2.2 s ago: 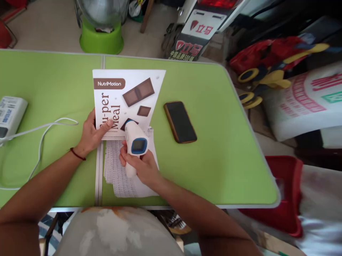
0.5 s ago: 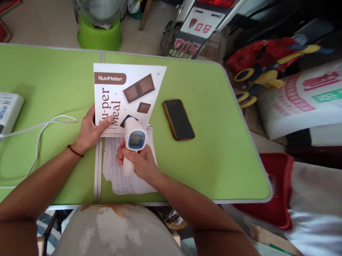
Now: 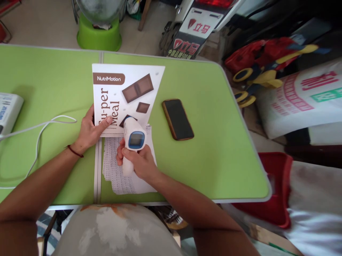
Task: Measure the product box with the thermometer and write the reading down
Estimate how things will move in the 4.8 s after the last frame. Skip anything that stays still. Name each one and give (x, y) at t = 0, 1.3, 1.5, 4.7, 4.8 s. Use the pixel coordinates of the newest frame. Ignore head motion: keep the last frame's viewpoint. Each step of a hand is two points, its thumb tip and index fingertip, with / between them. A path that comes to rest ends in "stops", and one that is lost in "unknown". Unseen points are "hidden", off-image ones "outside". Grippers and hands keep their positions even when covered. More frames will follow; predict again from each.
white NutriMotion product box: (126, 98) (111, 88) (111, 86) (108, 90) (108, 90)
white and blue infrared thermometer: (133, 140) (146, 133) (151, 127) (147, 127) (147, 127)
left hand: (113, 118)/(109, 109) (104, 115)/(95, 100) (103, 115)/(91, 97) unknown
right hand: (119, 149)/(122, 153) (139, 147)/(138, 134) (150, 136)/(149, 123) (128, 140)/(117, 136) (128, 140)/(117, 136)

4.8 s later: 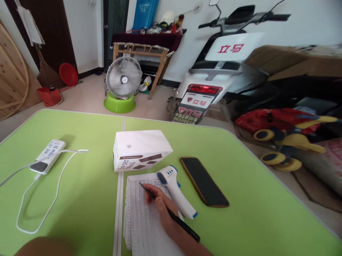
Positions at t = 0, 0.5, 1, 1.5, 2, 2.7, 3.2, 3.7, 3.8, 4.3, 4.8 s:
black pen: (169, 212) (175, 210) (177, 213) (178, 204) (180, 208) (175, 207) (176, 208) stops
right hand: (156, 195)/(143, 187) (151, 194)/(149, 189) (151, 201)/(150, 197) (152, 197)/(150, 194) (151, 192)/(151, 195) (149, 192)/(149, 197) (149, 193)/(150, 198) (149, 193)/(151, 198) stops

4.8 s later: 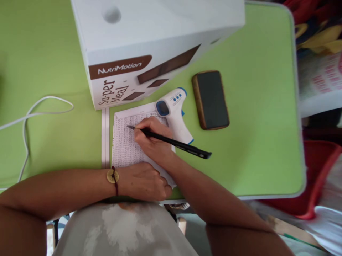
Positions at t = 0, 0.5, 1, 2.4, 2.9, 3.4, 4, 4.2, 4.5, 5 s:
black pen: (169, 141) (171, 141) (167, 141) (170, 141) (172, 142) (170, 142) (171, 142) (172, 142) (176, 142) (169, 142)

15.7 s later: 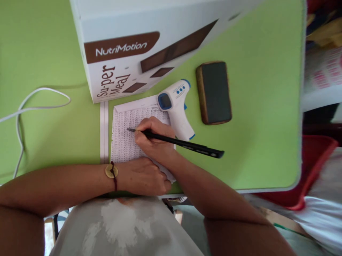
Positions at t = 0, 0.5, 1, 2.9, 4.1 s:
white NutriMotion product box: (152, 36) (152, 36) (152, 36) (144, 58) (148, 56)
white and blue infrared thermometer: (177, 104) (177, 104) (177, 104) (181, 144) (177, 143)
black pen: (175, 142) (181, 140) (148, 139) hidden hidden
left hand: (159, 180)/(153, 185) (158, 181)/(153, 184) (163, 192)/(159, 193) (115, 103)/(103, 83) (115, 102)/(106, 81)
right hand: (138, 132)/(140, 138) (143, 128)/(140, 131) (152, 125)/(133, 123) (150, 159)/(134, 138) (147, 158)/(135, 148)

